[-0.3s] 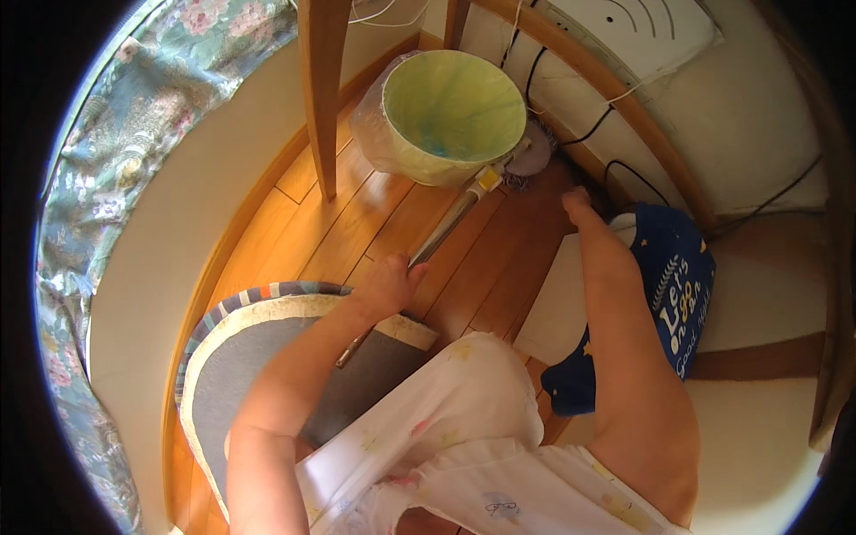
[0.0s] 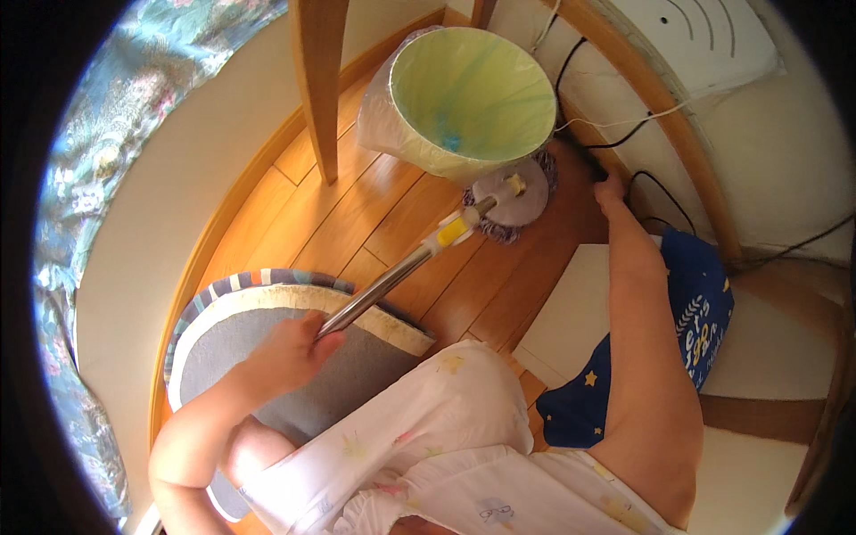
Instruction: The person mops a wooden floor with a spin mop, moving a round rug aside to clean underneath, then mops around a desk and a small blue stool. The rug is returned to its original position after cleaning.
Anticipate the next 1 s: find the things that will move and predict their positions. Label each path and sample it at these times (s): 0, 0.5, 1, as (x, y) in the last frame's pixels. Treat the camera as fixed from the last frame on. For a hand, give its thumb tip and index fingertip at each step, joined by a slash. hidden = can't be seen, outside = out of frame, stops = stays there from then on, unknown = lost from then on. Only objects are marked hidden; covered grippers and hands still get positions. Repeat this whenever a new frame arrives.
spin mop with metal handle: (425, 251) (395, 287) (407, 282)
left hand: (340, 338)/(322, 339) (309, 387)/(285, 392) (320, 378)/(298, 380)
right hand: (599, 184)/(608, 170) (582, 178)/(608, 169) (575, 187)/(588, 177)

